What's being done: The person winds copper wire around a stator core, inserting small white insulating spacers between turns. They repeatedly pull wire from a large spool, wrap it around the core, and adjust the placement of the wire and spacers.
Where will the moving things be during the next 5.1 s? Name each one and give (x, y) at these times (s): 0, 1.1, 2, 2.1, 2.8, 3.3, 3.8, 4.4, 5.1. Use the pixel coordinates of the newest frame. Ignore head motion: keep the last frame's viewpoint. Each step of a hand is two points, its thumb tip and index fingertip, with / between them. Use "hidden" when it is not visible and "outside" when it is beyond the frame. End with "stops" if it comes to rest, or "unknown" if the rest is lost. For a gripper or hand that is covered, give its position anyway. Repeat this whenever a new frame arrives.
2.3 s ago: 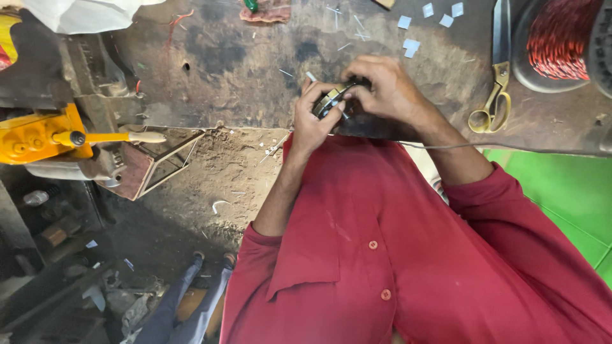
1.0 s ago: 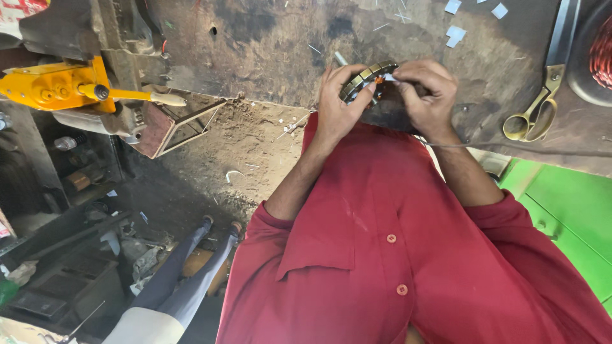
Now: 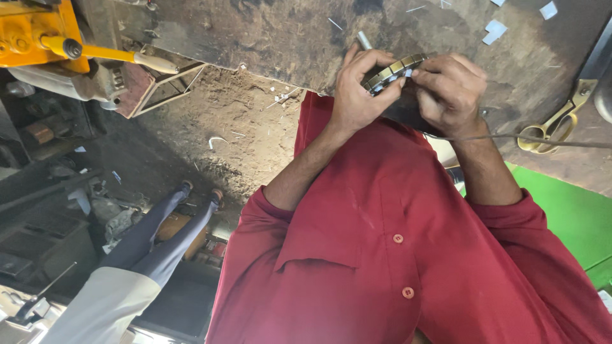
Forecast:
small white insulating spacer: (548, 11) (548, 11) (548, 11) (548, 11) (476, 45) (425, 70) (412, 75) (408, 73) (416, 76)
left hand: (401, 79)/(392, 66) (395, 86)/(398, 67) (396, 83)/(401, 67) (398, 84)/(404, 59) (401, 79)/(394, 55) (397, 75)/(392, 59) (401, 78)/(394, 65) (400, 80)/(392, 65) (403, 82)/(406, 57)
right hand: (421, 80)/(418, 74) (415, 72)/(435, 49) (422, 67)/(430, 44) (475, 43)/(479, 23) (520, 77)/(521, 66) (437, 72)/(436, 66) (427, 77)/(426, 77) (424, 86)/(418, 79) (425, 79)/(423, 68)

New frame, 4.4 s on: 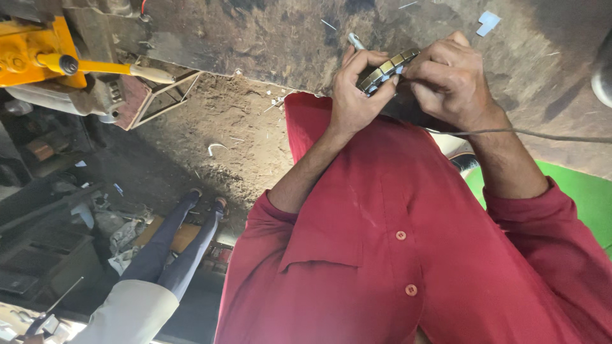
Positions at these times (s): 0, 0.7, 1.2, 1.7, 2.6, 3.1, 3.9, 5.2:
round metal stator core with shaft: (387, 72) (390, 74) (390, 75) (388, 76) (401, 76) (399, 78) (390, 77) (398, 76)
small white insulating spacer: outside outside outside outside (482, 26) (458, 47) (408, 73) (413, 76)
left hand: (392, 77)/(384, 63) (395, 80)/(396, 54) (393, 81)/(395, 63) (393, 81)/(396, 65) (407, 88)/(402, 52) (402, 86)/(395, 61) (397, 81)/(389, 66) (399, 86)/(397, 61)
right hand: (416, 82)/(410, 75) (417, 75)/(413, 65) (407, 74)/(413, 44) (406, 71)/(408, 47) (541, 8)/outside (471, 48)/(470, 36) (423, 78)/(421, 73) (421, 75)/(433, 63)

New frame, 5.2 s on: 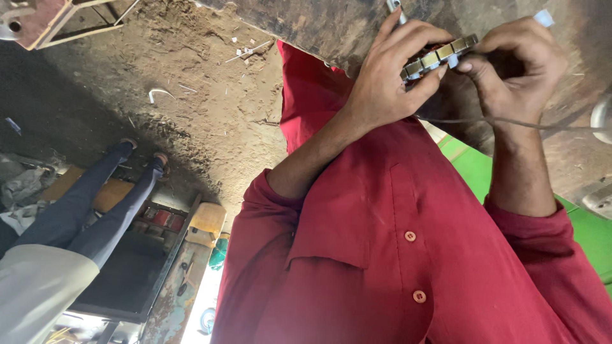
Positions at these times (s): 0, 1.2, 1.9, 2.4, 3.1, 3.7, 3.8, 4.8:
round metal stator core with shaft: (438, 57) (434, 49) (429, 91) (406, 61) (422, 66) (422, 62) (422, 62) (427, 67)
small white insulating spacer: (452, 60) hidden (485, 56) (435, 101) (439, 96) (423, 105) (428, 107) (485, 60)
left hand: (439, 71)/(446, 41) (436, 59)/(443, 34) (429, 98)/(447, 73) (391, 76)/(375, 34) (421, 85)/(421, 41) (417, 78)/(419, 44) (416, 78)/(418, 44) (422, 84)/(421, 50)
right hand: (462, 61)/(481, 49) (451, 57)/(464, 45) (488, 65)/(493, 61) (444, 103)/(446, 101) (449, 99)/(450, 101) (433, 110)/(439, 107) (435, 109)/(440, 107) (433, 87)/(442, 79)

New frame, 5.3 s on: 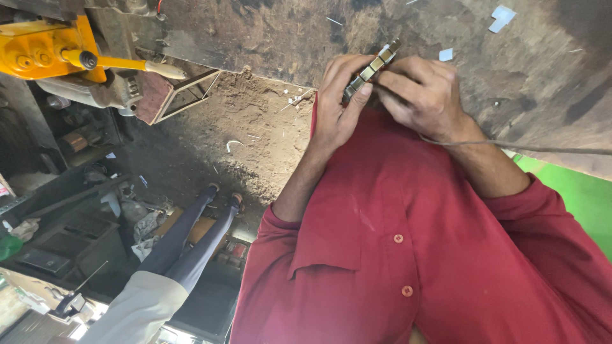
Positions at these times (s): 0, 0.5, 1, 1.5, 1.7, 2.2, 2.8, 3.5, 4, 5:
round metal stator core with shaft: (371, 70) (370, 72) (369, 74) (368, 78) (368, 78) (368, 76) (372, 77) (379, 78) (379, 82) (385, 79)
left hand: (371, 84)/(369, 58) (372, 81)/(367, 59) (371, 89)/(364, 63) (373, 84)/(366, 68) (372, 86)/(365, 66) (370, 84)/(365, 65) (375, 86)/(370, 67) (379, 89)/(372, 68) (378, 93)/(370, 70) (381, 90)/(376, 70)
right hand: (382, 88)/(385, 78) (384, 83)/(387, 82) (389, 77)/(393, 81) (386, 83)/(386, 81) (385, 85)/(389, 85) (386, 88)/(388, 80) (387, 86)/(389, 79) (398, 80)/(415, 74) (393, 83)/(403, 77) (403, 81)/(409, 77)

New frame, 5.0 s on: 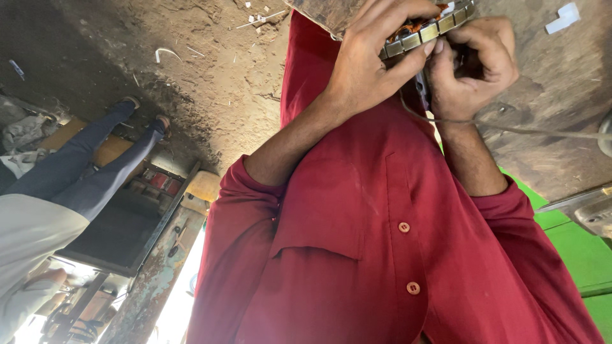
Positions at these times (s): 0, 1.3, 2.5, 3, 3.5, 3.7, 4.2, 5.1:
round metal stator core with shaft: (427, 30) (416, 24) (425, 33) (421, 33) (425, 38) (430, 42) (432, 55) (433, 47)
small white insulating spacer: (500, 23) (500, 23) (445, 47) (440, 44) (443, 48) hidden hidden hidden
left hand: (424, 44)/(431, 13) (418, 35)/(423, 5) (421, 46)/(432, 16) (419, 45)/(427, 13) (416, 51)/(428, 13) (420, 56)/(432, 16) (416, 89)/(437, 52) (413, 87)/(433, 51)
right hand: (440, 38)/(452, 34) (509, 36)/(524, 18) (455, 49)/(455, 57) (439, 53)/(445, 56) (446, 54)/(449, 55) (443, 57)/(446, 64) (458, 85)/(521, 60) (457, 66)/(503, 56)

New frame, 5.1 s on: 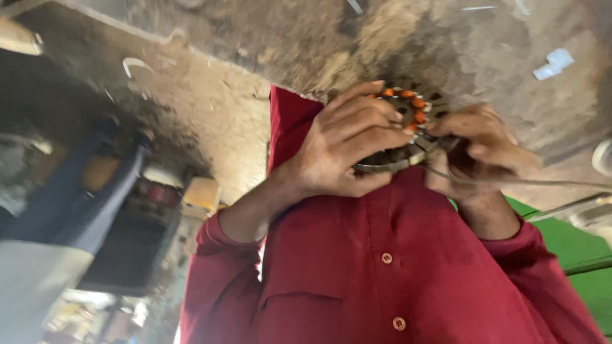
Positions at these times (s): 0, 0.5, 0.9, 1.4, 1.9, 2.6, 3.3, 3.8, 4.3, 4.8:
round metal stator core with shaft: (404, 126) (360, 68) (393, 66) (407, 63) (411, 64) (412, 59) (408, 83) (399, 82) (404, 87) (403, 69)
small white insulating spacer: (546, 72) (505, 53) (496, 56) (429, 85) (415, 89) hidden hidden hidden hidden hidden
small white insulating spacer: (560, 58) (560, 58) (560, 58) (560, 58) (560, 58) (560, 58) (560, 58) (560, 58) (560, 58) (523, 38)
left hand: (388, 160)/(404, 136) (366, 90)/(369, 44) (381, 79)/(405, 34) (395, 74)/(417, 43) (399, 80)/(422, 44) (404, 77)/(425, 38) (395, 104)/(420, 73) (389, 118)/(420, 85) (385, 114)/(417, 84) (396, 94)/(414, 52)
right hand: (428, 141)/(470, 140) (512, 68)/(529, 61) (497, 66)/(511, 55) (452, 77)/(453, 80) (433, 78)/(432, 86) (420, 74)/(423, 77) (412, 114)/(443, 103) (415, 121)/(458, 113) (426, 108)/(454, 101) (510, 62)/(519, 52)

